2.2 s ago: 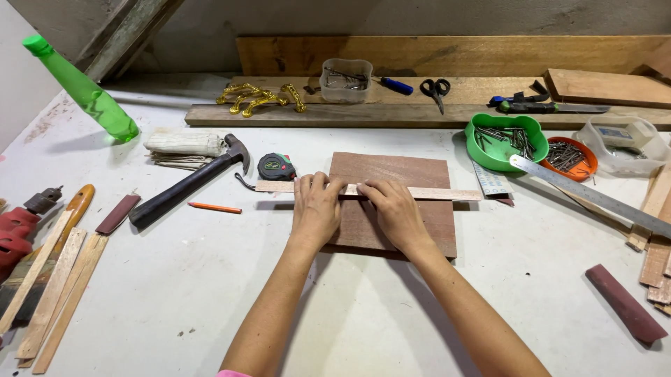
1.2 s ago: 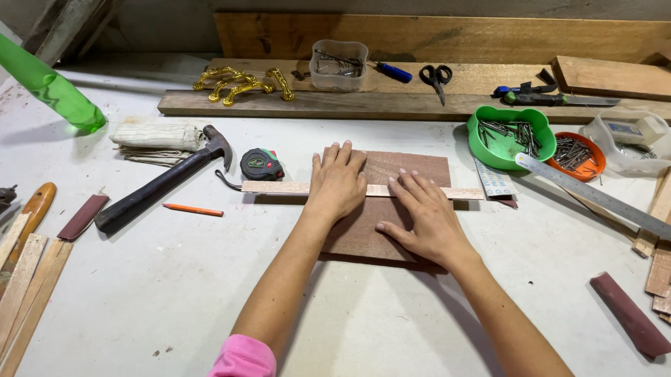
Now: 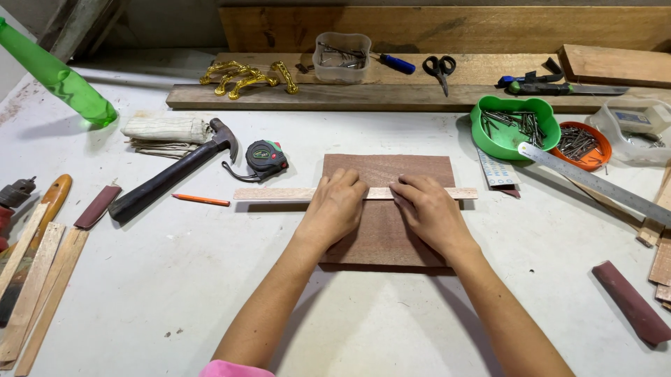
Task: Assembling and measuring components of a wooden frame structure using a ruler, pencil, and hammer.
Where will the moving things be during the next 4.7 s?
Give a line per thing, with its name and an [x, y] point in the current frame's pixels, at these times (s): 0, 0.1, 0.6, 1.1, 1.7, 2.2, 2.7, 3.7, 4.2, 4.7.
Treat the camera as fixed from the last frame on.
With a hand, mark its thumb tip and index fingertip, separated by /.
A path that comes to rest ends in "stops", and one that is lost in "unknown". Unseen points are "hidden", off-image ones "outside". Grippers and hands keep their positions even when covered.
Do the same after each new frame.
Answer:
long pale wooden strip: [356, 194] [351, 192] [343, 189] [342, 187] [337, 186] stops
steel ruler: [604, 187] [604, 187] [604, 187] [604, 187] [604, 187] [615, 197] [601, 195] [415, 208] [394, 211] [389, 211]
left hand: [356, 196]/[360, 195] [351, 195]/[355, 193] [346, 194]/[351, 184] [350, 192]/[354, 184] [450, 198]/[464, 186] [550, 190]/[570, 173] [574, 181]/[580, 175] [380, 218]/[392, 202] [360, 217]/[368, 203] [268, 204]/[271, 196]
right hand: [398, 201]/[395, 187] [393, 200]/[390, 185] [387, 197]/[382, 181] [390, 198]/[386, 181] [485, 206]/[484, 183] [579, 199]/[592, 168] [612, 202]/[605, 178] [429, 223]/[404, 200] [397, 230]/[380, 205] [304, 224]/[286, 202]

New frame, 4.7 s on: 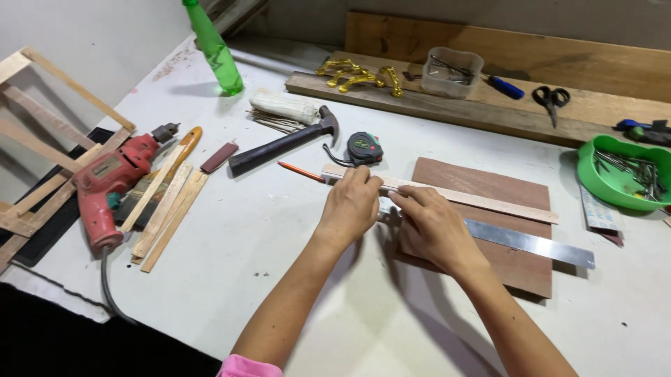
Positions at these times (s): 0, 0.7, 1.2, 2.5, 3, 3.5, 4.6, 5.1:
steel ruler: [480, 229] [480, 229] [480, 229] [480, 232] [477, 235] [471, 238] [471, 235] [462, 231]
orange pencil: [301, 172] [298, 180] hidden [472, 225] [470, 219] stops
left hand: [372, 194]/[377, 187] [288, 184]/[296, 173] [287, 188]/[289, 181] [461, 240]/[457, 223] [459, 233]/[453, 223] [460, 242]/[450, 222] [461, 240]/[457, 219] [451, 232]/[467, 212]
right hand: [405, 219]/[393, 195] [305, 201]/[293, 180] [313, 204]/[295, 183] [509, 257]/[515, 234] [511, 249]/[514, 232] [507, 251]/[512, 232] [478, 268]/[486, 246] [473, 265]/[482, 242]

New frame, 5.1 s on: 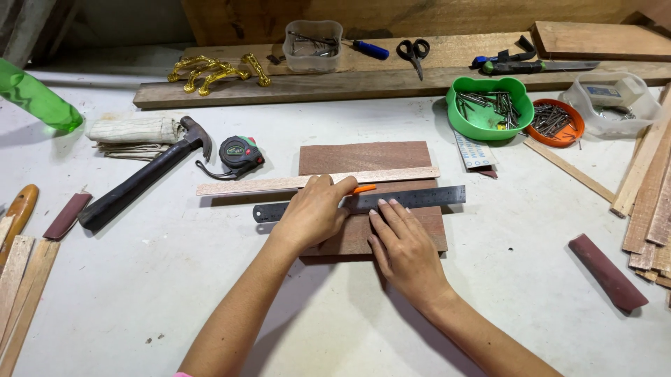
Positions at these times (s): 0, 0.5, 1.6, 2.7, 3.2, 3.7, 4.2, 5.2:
steel ruler: [361, 203] [343, 197] stops
orange pencil: [359, 190] [344, 187] [356, 183] [355, 188] [352, 187] [321, 135] [301, 159] [315, 164]
left hand: [344, 212]/[353, 186] [332, 207]/[335, 182] [358, 210]/[355, 175] [348, 193]/[357, 177] [346, 192]/[356, 177] [327, 141]/[338, 142] [322, 154]/[324, 170] [331, 174]/[331, 174]
right hand: [372, 238]/[374, 212] [368, 228]/[373, 198] [394, 212]/[378, 194] [392, 209]/[379, 196] [394, 210]/[379, 188] [390, 214]/[376, 185] [360, 217]/[353, 185] [355, 215]/[349, 191]

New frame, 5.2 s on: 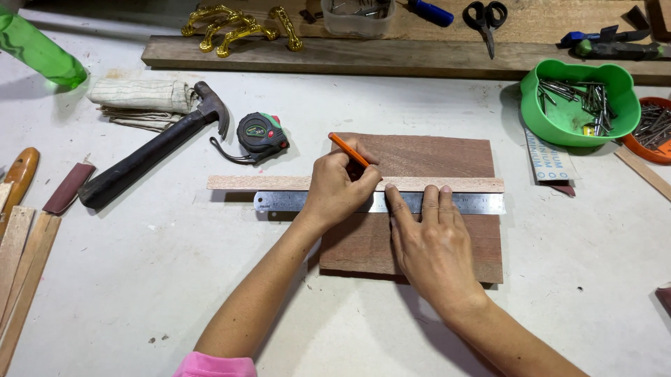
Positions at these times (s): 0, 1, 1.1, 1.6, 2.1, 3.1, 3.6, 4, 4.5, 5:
right hand: [394, 219]/[391, 189] [419, 218]/[392, 187] [420, 215]/[392, 187] [424, 216]/[388, 186] [422, 217]/[385, 187] [425, 216]/[391, 186] stops

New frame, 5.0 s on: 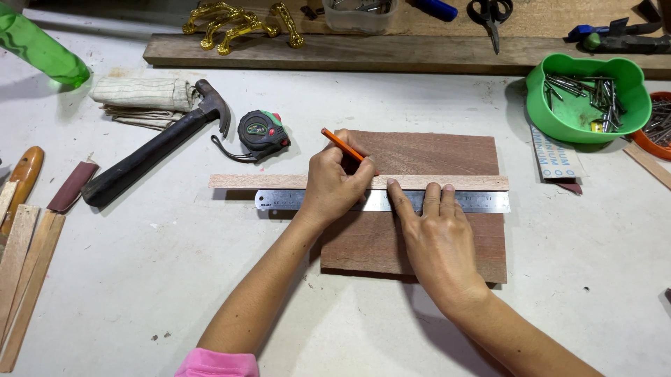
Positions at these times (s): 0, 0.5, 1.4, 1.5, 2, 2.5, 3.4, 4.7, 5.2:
steel ruler: [382, 200] [383, 193] [382, 201] [383, 199] [389, 174] [418, 93] [416, 95] [397, 84] [397, 84]
orange pencil: [349, 151] [368, 219] [369, 253] [370, 253] [390, 234] [416, 95] [392, 97] [624, 212] [622, 217]
left hand: [368, 159]/[362, 160] [380, 214]/[384, 202] [354, 250]/[377, 228] [352, 248]/[378, 226] [387, 200]/[391, 201] [403, 95]/[412, 90] [378, 101]/[389, 91] [579, 195]/[574, 198] [576, 199]/[581, 196]
right hand: [432, 214]/[394, 181] [425, 215]/[401, 183] [446, 247]/[429, 215] [442, 245]/[430, 221] [462, 219]/[455, 207] [480, 104]/[466, 92] [463, 108]/[444, 98] [624, 224]/[608, 204] [615, 217]/[612, 199]

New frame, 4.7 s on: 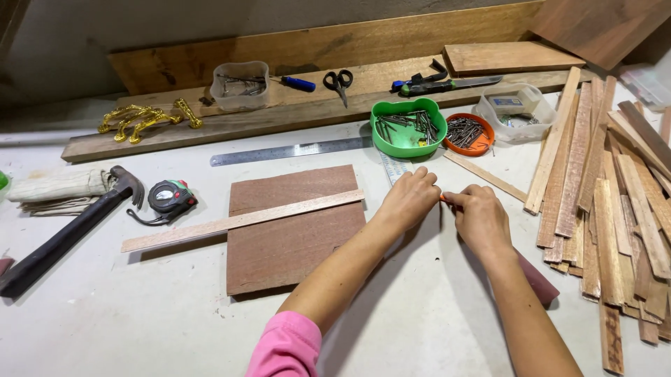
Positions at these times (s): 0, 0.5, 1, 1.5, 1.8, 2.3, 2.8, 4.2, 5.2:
orange pencil: [445, 198] [439, 201] [407, 216] stops
short wooden slat: outside outside outside outside outside outside outside [233, 242] [286, 258]
left hand: [428, 195]/[427, 198] [422, 198]/[426, 195] [326, 204]/[327, 197] [180, 282]/[172, 266] [90, 336]/[83, 321] outside outside [199, 265]/[197, 237] [268, 242]/[260, 224]
right hand: [459, 208]/[446, 196] [449, 204]/[444, 192] [336, 211]/[335, 188] [190, 284]/[180, 258] [97, 338]/[83, 314] outside outside [218, 255]/[216, 217] [286, 244]/[280, 224]

